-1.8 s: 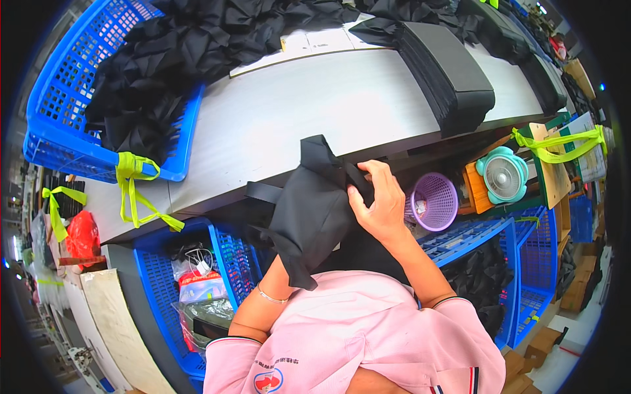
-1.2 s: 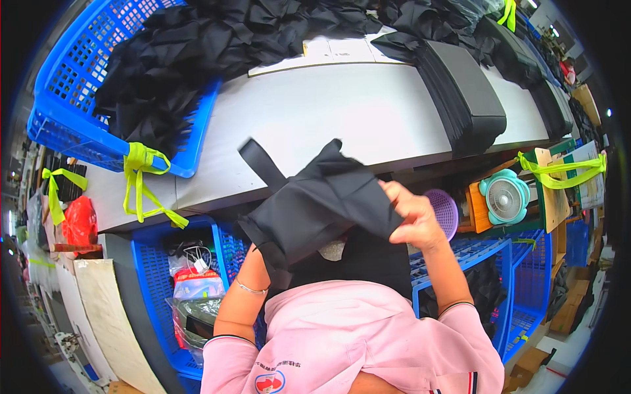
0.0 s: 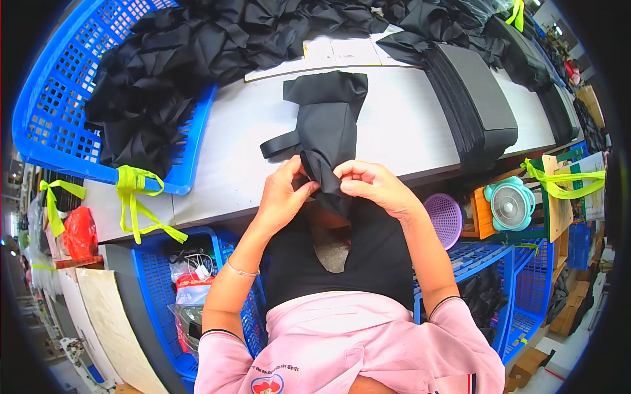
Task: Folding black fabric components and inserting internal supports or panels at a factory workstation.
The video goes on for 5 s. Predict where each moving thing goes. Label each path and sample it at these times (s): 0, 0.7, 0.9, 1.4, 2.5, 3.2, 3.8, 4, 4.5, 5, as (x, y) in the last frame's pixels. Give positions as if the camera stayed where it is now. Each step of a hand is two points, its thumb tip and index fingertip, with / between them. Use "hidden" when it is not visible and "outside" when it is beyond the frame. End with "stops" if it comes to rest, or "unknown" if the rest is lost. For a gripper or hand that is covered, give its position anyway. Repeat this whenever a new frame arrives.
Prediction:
black fabric sleeve with loop: (326, 136) (342, 121) (332, 118) (340, 126) (351, 108) (342, 117) (342, 117) (337, 110) (378, 133) (390, 163)
dark gray support panel: hidden hidden hidden hidden (475, 87) (388, 218) (393, 206) (365, 206) (373, 218) hidden
left hand: (319, 186)/(313, 170) (325, 183)/(326, 161) (340, 174)/(334, 167) (333, 162)/(309, 143) (361, 148)/(353, 125) (372, 222)/(406, 206) (354, 196)/(348, 175) (310, 163)/(315, 142) (363, 211)/(400, 194) (365, 245)/(361, 203)
right hand: (342, 188)/(335, 179) (386, 150)/(389, 142) (364, 168)/(366, 158) (349, 176)/(362, 149) (475, 99)/(479, 98) (387, 266)/(388, 259) (402, 246)/(408, 220) (381, 237)/(386, 205) (382, 217)/(382, 194) (404, 176)/(387, 163)

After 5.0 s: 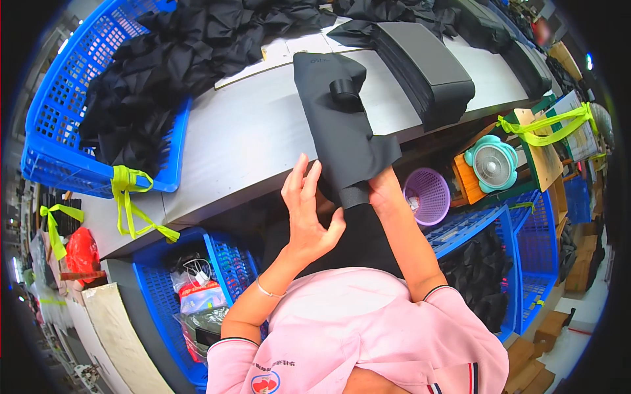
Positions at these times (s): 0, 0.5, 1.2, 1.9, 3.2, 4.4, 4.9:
black fabric sleeve with loop: (341, 128) (343, 132) (338, 136) (335, 120) (315, 131) (337, 198) (328, 207)
left hand: (335, 208)/(317, 163) (329, 195)/(329, 158) (347, 201)/(342, 169) (295, 190)/(297, 160) (298, 201)/(295, 194) (321, 200)/(315, 188) (301, 198)/(305, 190)
right hand: (360, 139)/(346, 134) (368, 151)/(351, 144) (362, 156)/(346, 155) (344, 148)/(340, 141) (302, 195)/(304, 181) (356, 200)/(363, 192) (380, 226)/(395, 219)

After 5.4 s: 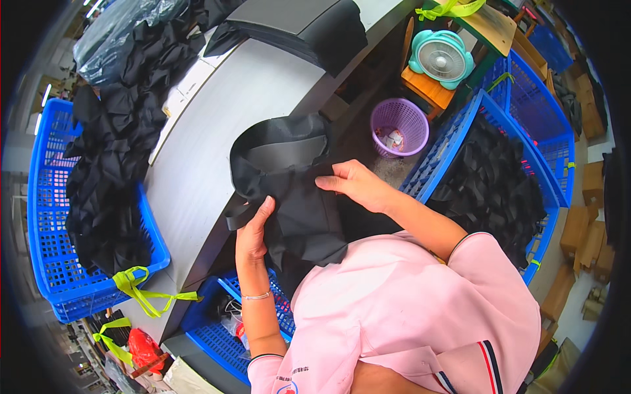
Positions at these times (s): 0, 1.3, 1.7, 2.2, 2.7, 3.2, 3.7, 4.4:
black fabric sleeve with loop: (294, 197) (469, 188) (473, 178) (468, 179) hidden hidden hidden hidden
black fabric sleeve with loop: hidden hidden hidden hidden hidden hidden (153, 162) (216, 155)
left hand: (271, 199)/(269, 187) (296, 208)/(294, 196) (288, 220)/(289, 211) (301, 220)/(302, 212) (296, 228)/(295, 219) (161, 175)/(147, 172) (170, 194)/(169, 192) (233, 178)/(231, 172)
right hand: (320, 187)/(311, 175) (488, 185)/(491, 185) (443, 193)/(454, 176) (481, 190)/(484, 176) (416, 190)/(418, 192) (433, 179)/(441, 178) (331, 183)/(324, 174) (259, 210)/(244, 199)

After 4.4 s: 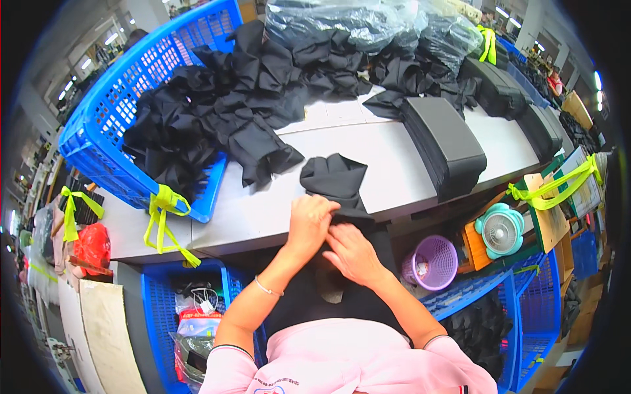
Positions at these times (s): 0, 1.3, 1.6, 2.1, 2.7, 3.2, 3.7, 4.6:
black fabric sleeve with loop: (335, 187) (406, 228) (368, 222) (322, 232) (361, 300) (376, 288) (302, 275) (318, 282)
left hand: (331, 214)/(335, 209) (380, 286)/(389, 278) (336, 214)/(341, 211) (313, 197)/(316, 197) (349, 276)/(359, 278) (363, 304)/(353, 298) (322, 236)/(309, 210) (284, 219)/(291, 194)
right hand: (329, 251)/(328, 235) (407, 174)/(398, 168) (360, 209)/(351, 201) (365, 263)/(384, 237) (358, 259)/(361, 255) (315, 291)/(315, 285) (363, 255)/(363, 250) (383, 269)/(373, 264)

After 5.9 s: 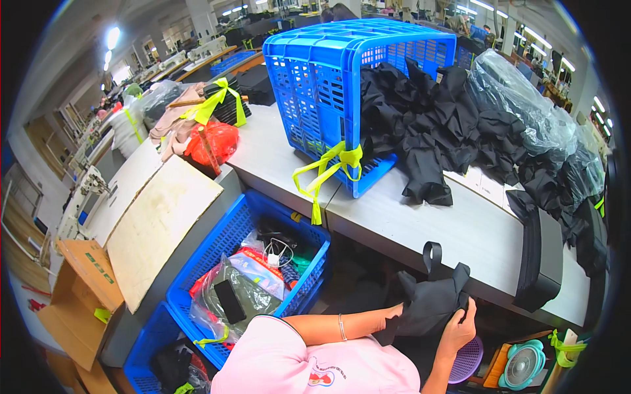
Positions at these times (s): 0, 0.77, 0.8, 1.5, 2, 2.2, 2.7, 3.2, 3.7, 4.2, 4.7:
black fabric sleeve with loop: (429, 303) (429, 297) (431, 295) (470, 246) (468, 243) (468, 248) (466, 245) (474, 233) (469, 230) (475, 237) (464, 222)
left hand: (438, 301)/(447, 282) (420, 303)/(433, 284) (420, 301)/(433, 283) (442, 245)/(438, 230) (444, 252)/(447, 245) (440, 276)/(448, 264) (441, 278)/(444, 270) (454, 241)/(450, 229) (446, 243)/(445, 225) (450, 248)/(469, 239) (441, 222)/(447, 216)
right hand: (462, 313)/(470, 300) (476, 324)/(474, 322) (481, 320)/(479, 317) (491, 266)/(499, 258) (444, 275)/(453, 270) (460, 272)/(467, 268) (468, 264)/(471, 261) (470, 265)/(471, 259) (465, 262)/(470, 260) (472, 276)/(480, 262) (535, 261)/(547, 257)

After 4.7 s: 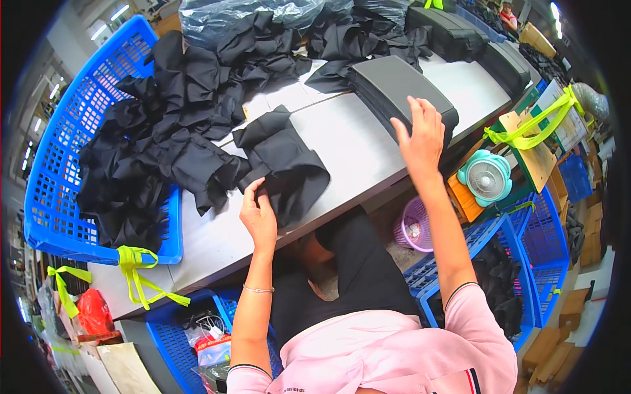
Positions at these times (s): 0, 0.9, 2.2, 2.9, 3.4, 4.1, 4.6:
black fabric sleeve with loop: (283, 164) (289, 168) (309, 164) (333, 187) (334, 194) (340, 195) (328, 190)
dark gray support panel: (402, 89) (362, 227) (336, 244) hidden hidden hidden hidden
left hand: (262, 191)/(262, 180) (354, 249)/(375, 238) (311, 223)/(319, 210) (335, 276)/(316, 245) (333, 256)/(331, 231) (333, 263)/(325, 234) (297, 250)/(297, 232)
right hand: (398, 119)/(409, 104) (362, 282)/(368, 278) (351, 245)/(344, 218) (359, 209)/(344, 197) (362, 220)/(342, 207) (362, 214)/(344, 202) (334, 227)/(326, 210)

